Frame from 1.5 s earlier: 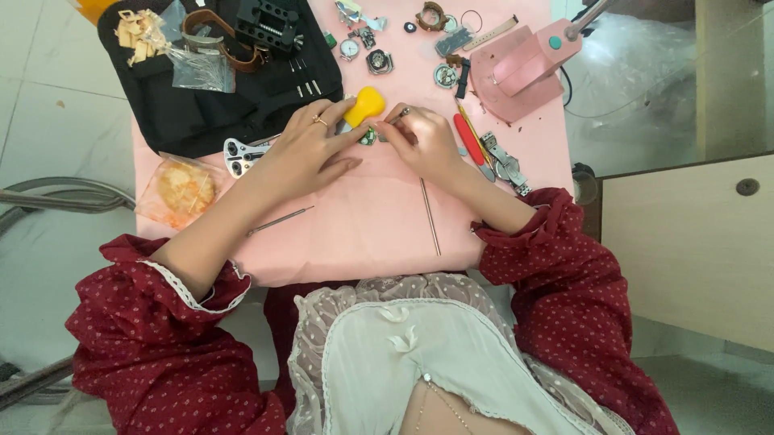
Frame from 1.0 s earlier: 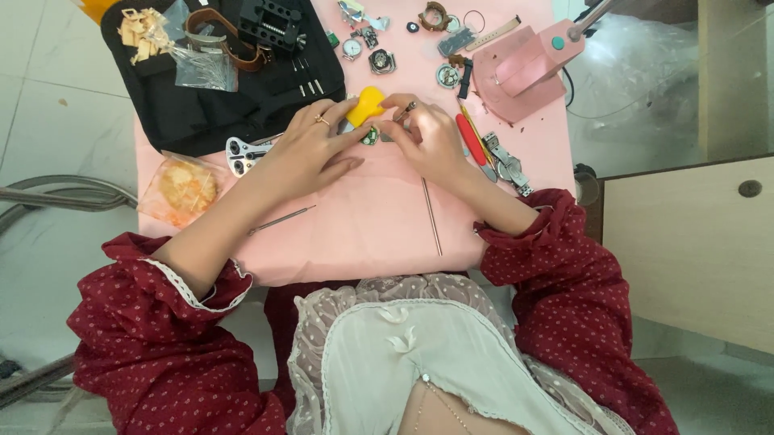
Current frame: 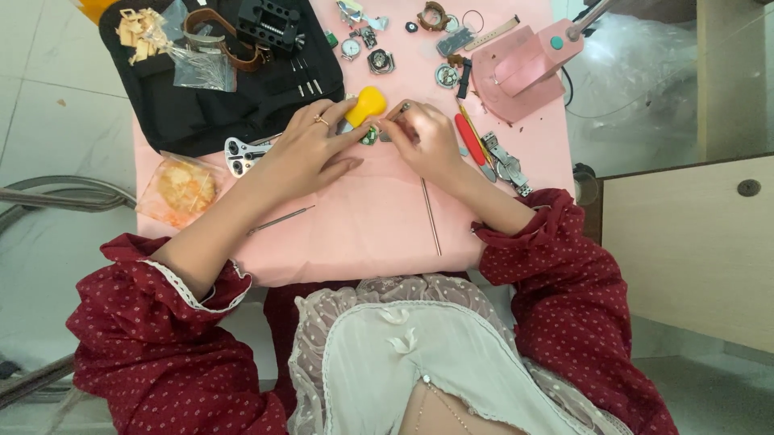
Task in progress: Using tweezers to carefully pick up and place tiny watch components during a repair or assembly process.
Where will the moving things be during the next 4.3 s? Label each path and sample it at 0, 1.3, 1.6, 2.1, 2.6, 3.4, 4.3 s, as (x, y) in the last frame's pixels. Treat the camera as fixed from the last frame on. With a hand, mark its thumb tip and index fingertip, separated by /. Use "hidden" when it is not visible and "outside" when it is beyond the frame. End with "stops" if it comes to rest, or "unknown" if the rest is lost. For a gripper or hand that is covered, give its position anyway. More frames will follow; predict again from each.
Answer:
left hand: (354, 160)/(368, 128) (358, 159)/(367, 141) (359, 160)/(368, 146) stops
right hand: (378, 121)/(388, 122) (390, 116)/(399, 117) (389, 117)/(406, 124) (386, 124)/(393, 125) (382, 126)/(386, 122) (380, 128)/(387, 127) (374, 131)/(411, 140)

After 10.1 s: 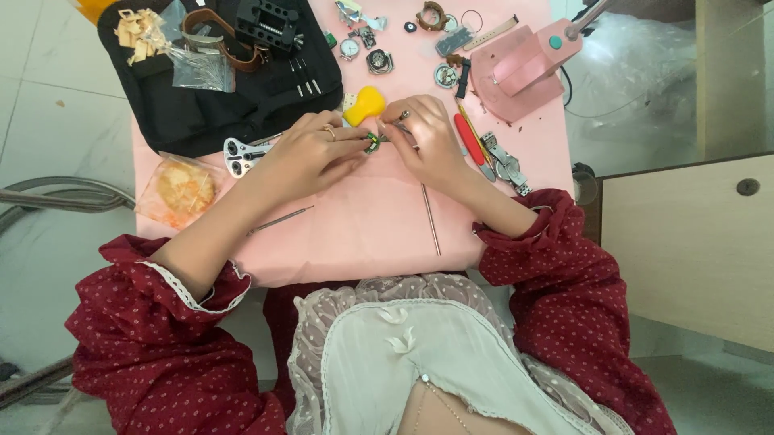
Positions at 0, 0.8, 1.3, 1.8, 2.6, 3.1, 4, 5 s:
small metal precision screwdriver: (397, 121) (398, 121) (392, 126) (395, 121) (388, 128) (390, 122) (356, 137) (353, 142)
right hand: (383, 123)/(385, 122) (382, 125)/(384, 121) (377, 129)/(384, 130) (378, 126)/(389, 127) (375, 132)/(380, 129) (375, 129)/(386, 128) (371, 137)/(370, 127) (370, 147)/(354, 129)

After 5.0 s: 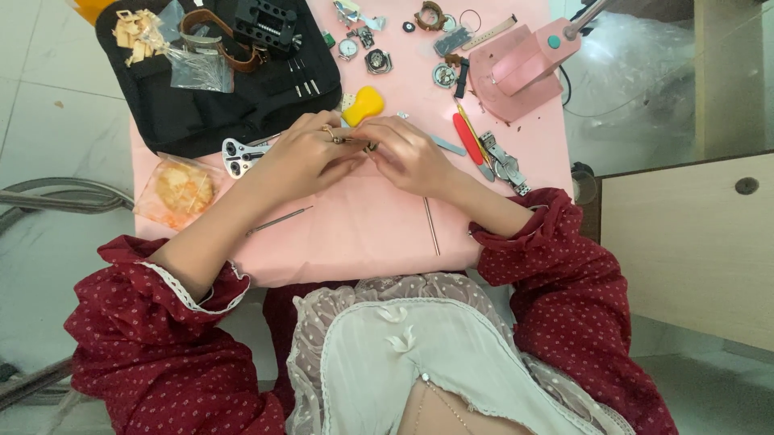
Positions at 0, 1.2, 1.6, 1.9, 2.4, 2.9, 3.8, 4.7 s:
small metal precision screwdriver: (352, 141) (391, 119) (389, 119) (388, 120) (390, 120) (390, 117) (386, 126) (387, 123)
right hand: (369, 147)/(353, 129) (381, 125)/(385, 121) (380, 125)/(386, 125) (381, 123)/(386, 125) (380, 125)/(384, 125) (379, 121)/(388, 126) (370, 122)/(383, 129) (371, 125)/(382, 126)

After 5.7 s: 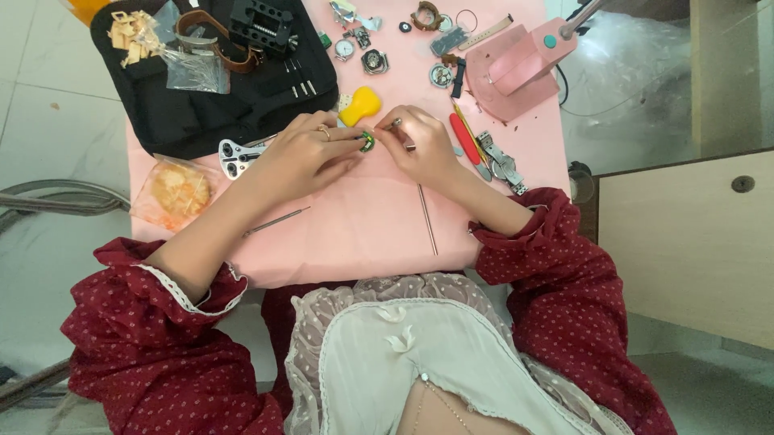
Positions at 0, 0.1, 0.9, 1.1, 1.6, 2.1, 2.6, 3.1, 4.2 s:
small metal precision screwdriver: (391, 126) (391, 126) (391, 124) (392, 126) (391, 125) (419, 105) (409, 111) (408, 111) (395, 127)
right hand: (373, 129)/(379, 128) (374, 129)/(379, 128) (372, 127)/(379, 128) (373, 126)/(379, 127) (374, 131)/(382, 131) (403, 100)/(401, 102) (394, 109)/(396, 112) (394, 111)/(397, 115) (380, 125)/(383, 127)

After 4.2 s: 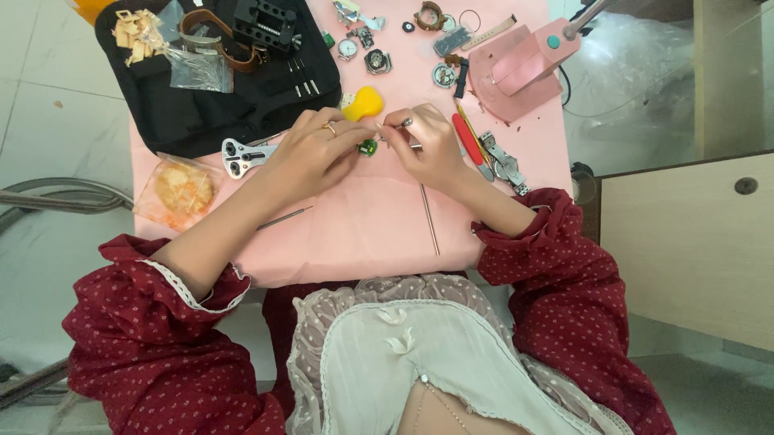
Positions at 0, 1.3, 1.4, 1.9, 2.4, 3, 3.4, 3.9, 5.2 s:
right hand: (383, 125)/(386, 127) (379, 129)/(383, 134) (379, 129)/(383, 134) (376, 130)/(382, 134) (377, 132)/(382, 135) (371, 137)/(382, 133) (377, 132)/(380, 127) stops

